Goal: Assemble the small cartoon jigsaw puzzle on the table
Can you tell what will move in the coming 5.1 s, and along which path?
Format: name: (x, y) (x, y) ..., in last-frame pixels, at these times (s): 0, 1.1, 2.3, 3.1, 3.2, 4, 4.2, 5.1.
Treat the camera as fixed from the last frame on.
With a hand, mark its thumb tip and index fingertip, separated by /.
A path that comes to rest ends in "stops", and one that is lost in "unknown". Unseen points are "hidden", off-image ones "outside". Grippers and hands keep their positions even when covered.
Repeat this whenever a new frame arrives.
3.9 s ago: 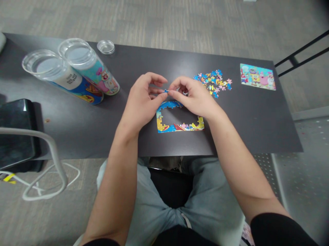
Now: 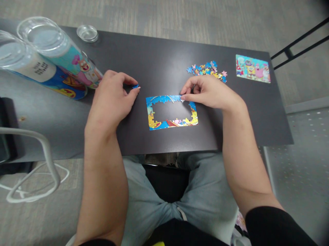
blue puzzle edge piece: (136, 87) (172, 86) (185, 97) (188, 95) (187, 96) (190, 98) stops
left hand: (145, 90)/(138, 89) (175, 78)/(162, 84) (178, 103)/(172, 100) (176, 102)/(172, 101) (179, 103)/(173, 100) (177, 99)/(172, 99) (163, 93)/(162, 94) (150, 96)/(151, 98)
right hand: (175, 104)/(184, 96) (170, 89)/(166, 86) (175, 100)/(185, 95) (181, 100)/(189, 96) (181, 100)/(189, 96) (185, 95)/(192, 94) (188, 93)/(191, 95) (196, 90)/(196, 89)

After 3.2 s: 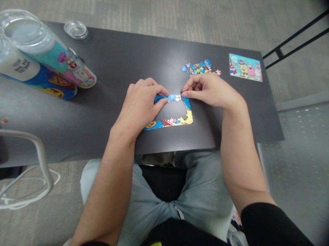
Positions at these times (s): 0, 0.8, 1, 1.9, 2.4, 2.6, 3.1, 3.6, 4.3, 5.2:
yellow and white puzzle piece: hidden hidden hidden hidden hidden hidden (190, 77) (190, 80) (182, 113) (181, 117)
left hand: (174, 103)/(167, 100) (172, 98)/(167, 99) (157, 92)/(156, 93) (144, 96)/(145, 97) (143, 89)/(143, 91) (142, 90)/(142, 92) (142, 90)/(141, 91) (142, 86)/(140, 87) (147, 96)/(143, 90) (148, 96)/(143, 90)
right hand: (175, 99)/(184, 95) (180, 94)/(187, 93) (183, 92)/(186, 94) (190, 89)/(191, 88) (194, 82)/(195, 81) (191, 81)/(193, 82) (193, 81)/(190, 78) (191, 83)/(194, 81) (180, 116)/(182, 114) (179, 116)/(183, 111)

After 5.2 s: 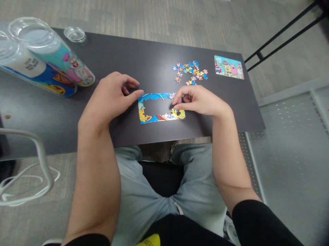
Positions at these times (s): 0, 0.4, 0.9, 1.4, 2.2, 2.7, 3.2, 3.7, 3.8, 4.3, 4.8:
yellow cartoon face puzzle piece: hidden hidden hidden hidden hidden (198, 75) (198, 74) (196, 74) (186, 85) (176, 109) (177, 110)
right hand: (172, 110)/(175, 106) (198, 81)/(201, 78) (186, 86)/(187, 85) (180, 82)/(178, 79) (183, 81)/(185, 83) (201, 76)/(201, 74) (199, 78)/(199, 75) (193, 79)/(196, 76) (185, 89)/(188, 86) (174, 114)/(177, 110) (174, 116)/(178, 111)

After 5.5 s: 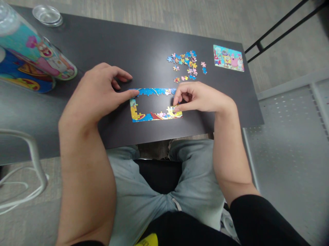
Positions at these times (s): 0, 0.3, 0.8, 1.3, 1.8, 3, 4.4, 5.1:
orange and red puzzle piece: (177, 80) (177, 80) (177, 80) (176, 79) (175, 83) (170, 98) (172, 103) (172, 103)
left hand: (144, 88)/(131, 81) (145, 87)/(131, 81) (135, 90)/(131, 87) (136, 92)/(132, 92) (143, 92)/(143, 91) (143, 94)/(141, 90) (145, 89)/(139, 90) (144, 89)/(138, 89)
right hand: (170, 115)/(176, 107) (169, 116)/(178, 109) (195, 71)/(200, 69) (172, 85)/(176, 82) (172, 88)/(180, 84) (168, 103)/(174, 96) (193, 69)/(193, 67) (197, 71)/(198, 70)

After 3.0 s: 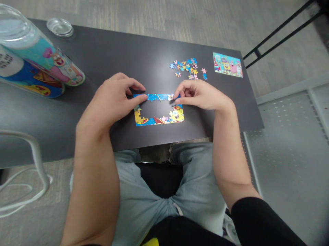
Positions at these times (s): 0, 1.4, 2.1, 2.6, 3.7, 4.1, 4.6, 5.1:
yellow puzzle piece: hidden (194, 72) (197, 74) (197, 76) (199, 79) (198, 80) (180, 88) (148, 110)
left hand: (146, 98)/(145, 94) (149, 94)/(143, 95) (148, 94)/(142, 94) (147, 95)/(142, 94) (146, 95)/(142, 94) (146, 95)/(141, 94) (141, 96)/(137, 93) (140, 109)/(136, 97)
right hand: (171, 107)/(177, 100) (194, 74)/(194, 73) (198, 77)/(200, 75) (197, 79)/(198, 76) (198, 83)/(201, 80) (197, 85)/(203, 79) (175, 91)/(185, 85) (144, 115)/(145, 110)

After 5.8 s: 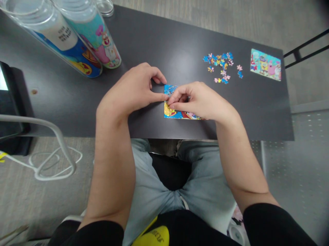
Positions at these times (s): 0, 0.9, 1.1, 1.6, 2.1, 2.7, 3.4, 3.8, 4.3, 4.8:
yellow and blue puzzle piece: hidden hidden hidden hidden (221, 68) (220, 69) (218, 69) (222, 68) (221, 70) (186, 95)
left hand: (166, 99)/(163, 88) (169, 98)/(161, 86) (171, 97)/(161, 87) (168, 101)/(163, 87) (168, 98)/(161, 87) (168, 97)/(160, 85) (168, 94)/(161, 86) (167, 94)/(160, 85) (170, 94)/(162, 85) (169, 102)/(164, 86)
right hand: (169, 110)/(170, 110) (233, 62)/(238, 62) (222, 70)/(226, 66) (220, 71)/(222, 65) (222, 73)/(222, 69) (224, 72)/(222, 70) (218, 70)/(227, 70) (221, 73)/(227, 68) (218, 75)/(227, 67) (184, 97)/(188, 93)

